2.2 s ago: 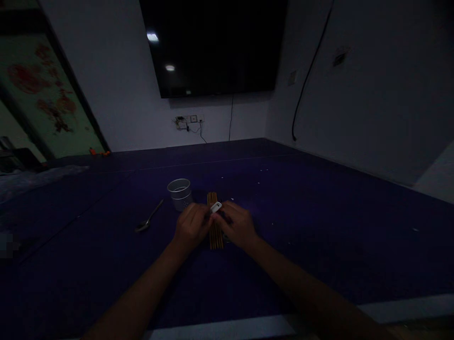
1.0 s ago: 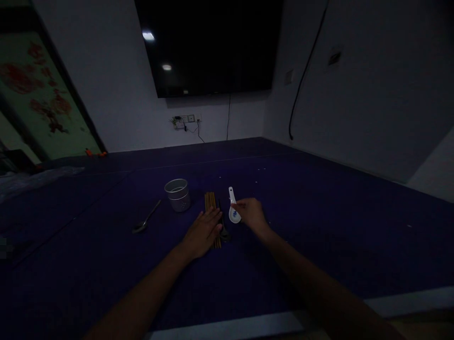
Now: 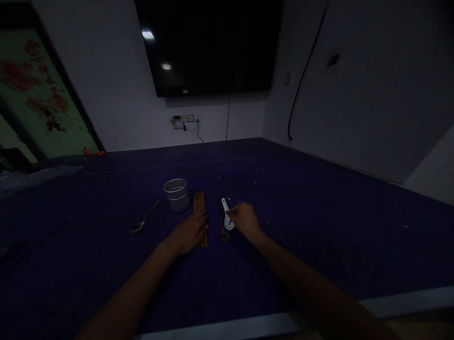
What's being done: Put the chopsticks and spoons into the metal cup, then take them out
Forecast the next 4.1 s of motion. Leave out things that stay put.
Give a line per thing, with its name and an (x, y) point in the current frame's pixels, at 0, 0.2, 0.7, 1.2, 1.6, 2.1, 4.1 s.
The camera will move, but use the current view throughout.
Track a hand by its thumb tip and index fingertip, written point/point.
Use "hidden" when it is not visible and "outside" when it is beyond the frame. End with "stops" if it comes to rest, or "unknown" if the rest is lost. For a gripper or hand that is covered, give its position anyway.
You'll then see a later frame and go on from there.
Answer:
white ceramic soup spoon: (228, 214) (228, 215) (227, 215) (228, 214) (226, 215) (218, 217) (217, 218)
long metal spoon: (144, 219) (144, 219) (144, 219) (144, 219) (144, 219) (144, 219) (153, 206)
small dark metal spoon: (223, 225) (223, 225) (223, 227) (221, 216) (213, 221) (209, 223) (209, 224)
pair of wooden chopsticks: (196, 219) (196, 219) (195, 207) stops
pair of wooden chopsticks: (200, 219) (201, 219) (199, 207) stops
pair of wooden chopsticks: (204, 219) (204, 219) (203, 206) stops
left hand: (208, 227)/(211, 218) (208, 227)/(211, 218) (220, 233)/(226, 220) (229, 246)/(232, 229) (223, 243)/(223, 225) (217, 243)/(218, 224) (149, 215)/(151, 216)
right hand: (228, 211)/(228, 217) (228, 212)/(228, 216) (228, 212)/(228, 216) (229, 211)/(229, 215) (225, 212)/(225, 214) (219, 214)/(219, 218) (224, 210)/(222, 216)

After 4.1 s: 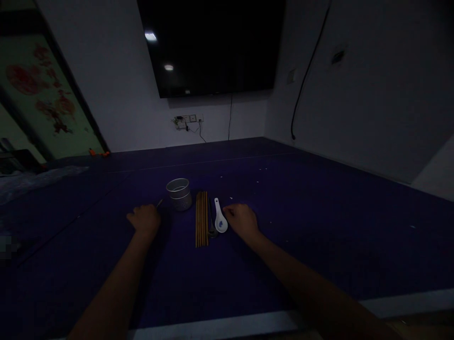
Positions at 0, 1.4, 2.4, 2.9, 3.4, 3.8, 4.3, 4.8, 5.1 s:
metal cup: (179, 195) (179, 195) (179, 195) (179, 195) (179, 195) (178, 193) (192, 190) (224, 196) (246, 192)
long metal spoon: (157, 205) (223, 202) (231, 214) (228, 211) (227, 214) (228, 218) stops
left hand: (153, 213)/(154, 215) (215, 219)/(218, 210) (202, 210)/(202, 211) (195, 205)/(196, 207) (182, 197)/(161, 186) (188, 202)/(158, 189) (200, 203)/(176, 184) (219, 219)/(205, 189) (206, 211)/(207, 202)
right hand: (226, 209)/(224, 215) (221, 200)/(217, 209) (228, 206)/(225, 210) (226, 209)/(227, 214) (226, 207)/(227, 215) (230, 201)/(230, 209) (213, 210)/(217, 189) (215, 208)/(228, 184) (235, 196)/(251, 183)

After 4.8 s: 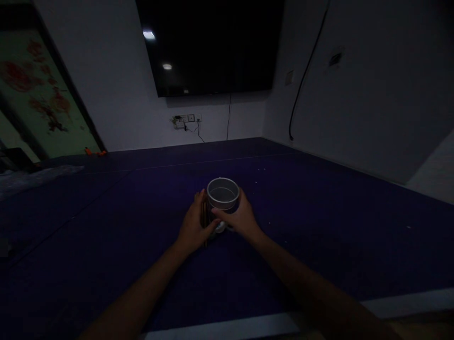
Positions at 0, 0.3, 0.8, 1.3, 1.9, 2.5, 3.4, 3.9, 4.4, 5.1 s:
metal cup: (223, 196) (245, 193) stops
left hand: (219, 220)/(205, 190) (205, 211)/(207, 202) (196, 208)/(198, 207) (196, 210)/(199, 209) (195, 213)/(198, 210) (195, 216)/(198, 212) stops
right hand: (214, 208)/(228, 185) (235, 197)/(251, 183) (233, 199)/(249, 186) (232, 198)/(248, 184) (231, 197)/(255, 180) (218, 211)/(218, 215) (218, 216)/(215, 215) stops

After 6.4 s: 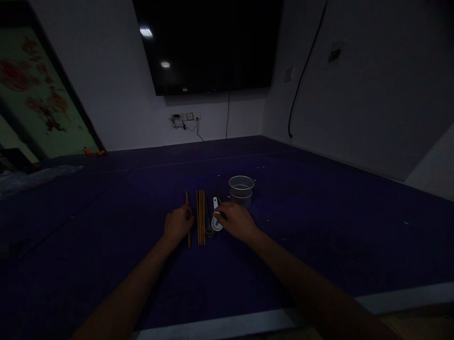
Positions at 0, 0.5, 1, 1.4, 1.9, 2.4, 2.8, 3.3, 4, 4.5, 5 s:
pair of wooden chopsticks: (188, 218) (188, 219) (187, 215) (204, 213) (214, 211) (222, 199) (226, 193) (279, 171) (264, 176) (261, 176) (259, 177)
left hand: (190, 217)/(191, 216) (190, 215)/(190, 215) (188, 212)/(191, 210) (208, 207)/(206, 207) (216, 213)/(213, 213) (217, 216)/(214, 227) (213, 212)/(214, 221) (196, 205)/(199, 206) (199, 208)/(201, 205) stops
right hand: (214, 215)/(214, 214) (215, 215)/(213, 215) (214, 215)/(213, 214) (213, 206)/(213, 217) (212, 204)/(214, 213) (220, 195)/(222, 204) (218, 198)/(217, 201) (258, 173)/(257, 175) (251, 180)/(249, 186) (248, 182)/(248, 188) (252, 178)/(249, 185)

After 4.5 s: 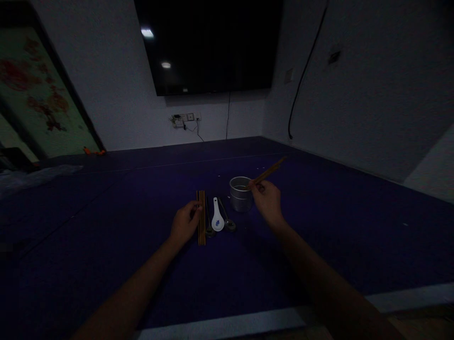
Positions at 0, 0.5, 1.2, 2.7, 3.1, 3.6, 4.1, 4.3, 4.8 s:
left hand: (201, 209)/(204, 205) (202, 209)/(203, 205) (201, 210)/(203, 204) (199, 212)/(201, 210) (198, 216)/(201, 213) stops
right hand: (250, 182)/(251, 188) (254, 178)/(251, 184) (253, 178)/(254, 175) (233, 200)/(242, 185) (232, 199)/(244, 185) (232, 198)/(244, 185) (251, 182)/(260, 176) (255, 181)/(259, 183) (256, 180)/(252, 182)

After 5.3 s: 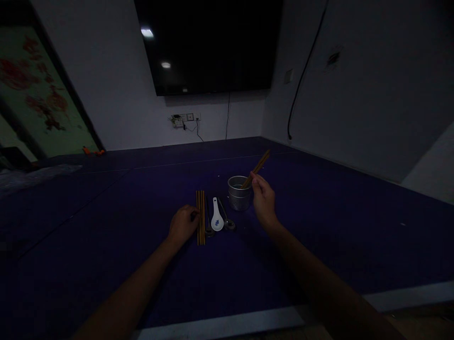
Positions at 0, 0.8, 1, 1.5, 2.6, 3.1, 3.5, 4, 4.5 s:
pair of wooden chopsticks: (199, 218) (199, 218) (199, 218) (199, 218) (197, 217) (192, 217) (189, 217) (187, 217) (185, 218)
left hand: (196, 216)/(201, 214) (196, 217)/(200, 214) (196, 217)/(200, 214) (196, 217)/(201, 214) (196, 216)/(200, 214) (196, 216)/(194, 216) (193, 213)/(186, 218) stops
right hand: (255, 179)/(248, 173) (251, 180)/(248, 172) (251, 180)/(247, 172) (260, 179)/(256, 173) (215, 214)/(217, 219) stops

